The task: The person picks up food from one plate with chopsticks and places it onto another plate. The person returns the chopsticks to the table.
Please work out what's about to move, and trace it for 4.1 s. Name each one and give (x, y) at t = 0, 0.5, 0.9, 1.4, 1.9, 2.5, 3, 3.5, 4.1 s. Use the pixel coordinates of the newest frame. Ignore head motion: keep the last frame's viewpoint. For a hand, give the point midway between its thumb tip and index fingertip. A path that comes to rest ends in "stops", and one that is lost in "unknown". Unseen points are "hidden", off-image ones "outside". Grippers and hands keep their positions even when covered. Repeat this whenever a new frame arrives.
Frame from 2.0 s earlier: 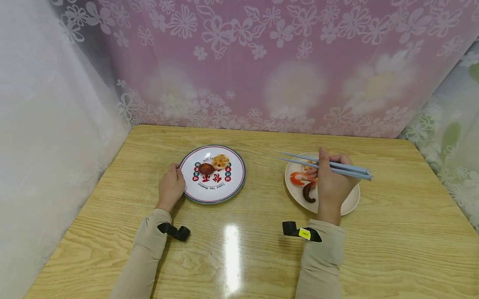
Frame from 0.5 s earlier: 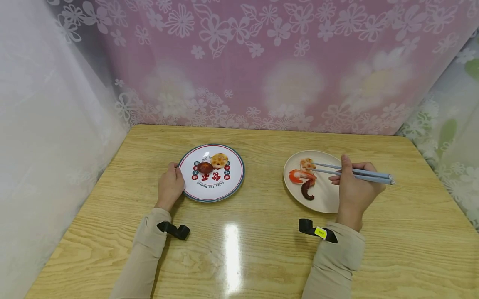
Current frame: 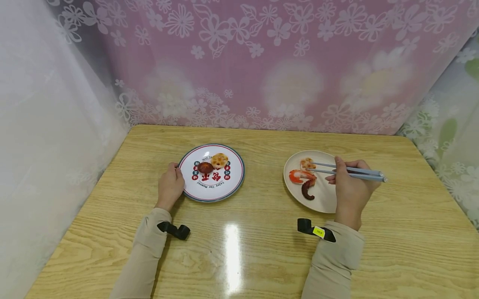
pair of light blue chopsticks: (347, 172) (352, 174) (355, 176) (345, 174) (351, 174) (345, 172) (345, 171) (341, 169) (335, 167)
pale lotus root slice: (307, 164) (305, 163) (304, 162) (299, 161) (304, 159) (298, 155) (296, 154) (292, 153) (287, 152)
right hand: (343, 161) (351, 160) (357, 160) (347, 161) (357, 161) (350, 158) (349, 156) (344, 156) (338, 154)

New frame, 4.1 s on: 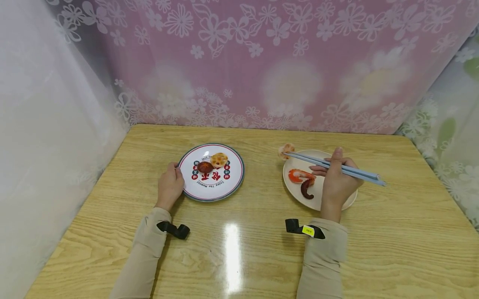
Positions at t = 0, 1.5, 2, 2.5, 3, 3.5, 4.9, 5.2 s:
pair of light blue chopsticks: (334, 166) (308, 160) (300, 159) (292, 160) (283, 161) (273, 162) (293, 162) (324, 166)
pale lotus root slice: (286, 151) (260, 149) (255, 151) (248, 156) (241, 159) (236, 162) (230, 170) (230, 170)
right hand: (337, 153) (306, 147) (298, 148) (288, 149) (279, 150) (269, 154) (291, 152) (323, 153)

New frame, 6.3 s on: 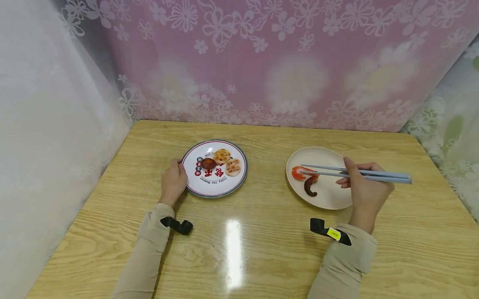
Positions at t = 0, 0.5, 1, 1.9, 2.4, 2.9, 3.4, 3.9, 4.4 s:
pair of light blue chopsticks: (354, 174) (361, 178) (364, 181) (358, 180) (358, 180) (359, 180) (357, 179) (355, 177) (348, 174)
orange shrimp: (302, 172) (302, 172) (302, 172) (301, 173) (300, 172) (301, 170) (300, 167) (298, 165) (293, 164)
right hand: (353, 163) (367, 167) (372, 168) (370, 168) (371, 169) (372, 169) (371, 167) (369, 165) (360, 162)

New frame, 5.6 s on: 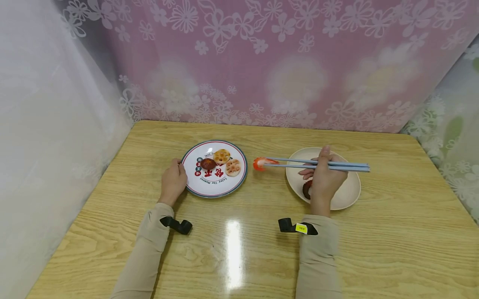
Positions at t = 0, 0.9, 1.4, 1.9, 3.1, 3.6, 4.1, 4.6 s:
pair of light blue chopsticks: (316, 164) (289, 163) (274, 164) (264, 165) (236, 173) (228, 175) (225, 175) (230, 171)
orange shrimp: (263, 163) (237, 166) (226, 168) (217, 171) (201, 175) (196, 173) stops
right hand: (324, 151) (297, 151) (282, 151) (271, 154) (240, 164) (228, 168) (220, 169) (226, 165)

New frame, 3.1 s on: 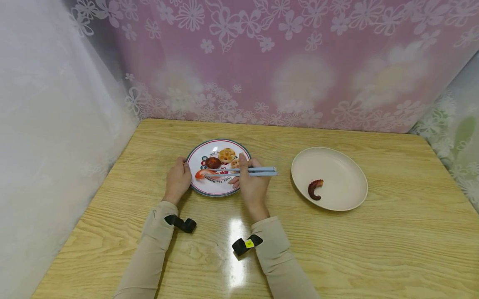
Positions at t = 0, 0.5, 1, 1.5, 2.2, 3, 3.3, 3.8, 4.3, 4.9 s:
pair of light blue chopsticks: (241, 172) (233, 175) (231, 174) (236, 170) (240, 169) (255, 164) (264, 164) (287, 159) (318, 161) (362, 169)
right hand: (245, 164) (233, 167) (225, 168) (231, 164) (237, 162) (252, 158) (260, 155) (286, 149) (319, 148) (361, 154)

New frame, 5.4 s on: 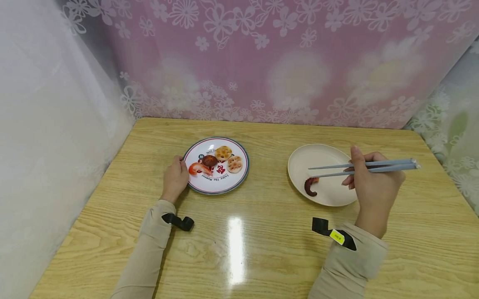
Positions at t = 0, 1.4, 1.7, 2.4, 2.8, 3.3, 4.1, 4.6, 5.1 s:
pair of light blue chopsticks: (362, 169) (359, 170) (361, 170) (361, 169) (354, 165) (346, 163) (333, 161) (323, 160) (317, 159)
dark red octopus tentacle: (308, 184) (306, 181) (306, 180) (302, 175) (291, 171) (283, 169) (273, 170) (267, 170) (261, 171)
right hand: (357, 155) (355, 158) (357, 156) (357, 155) (350, 153) (341, 150) (327, 149) (319, 148) (312, 148)

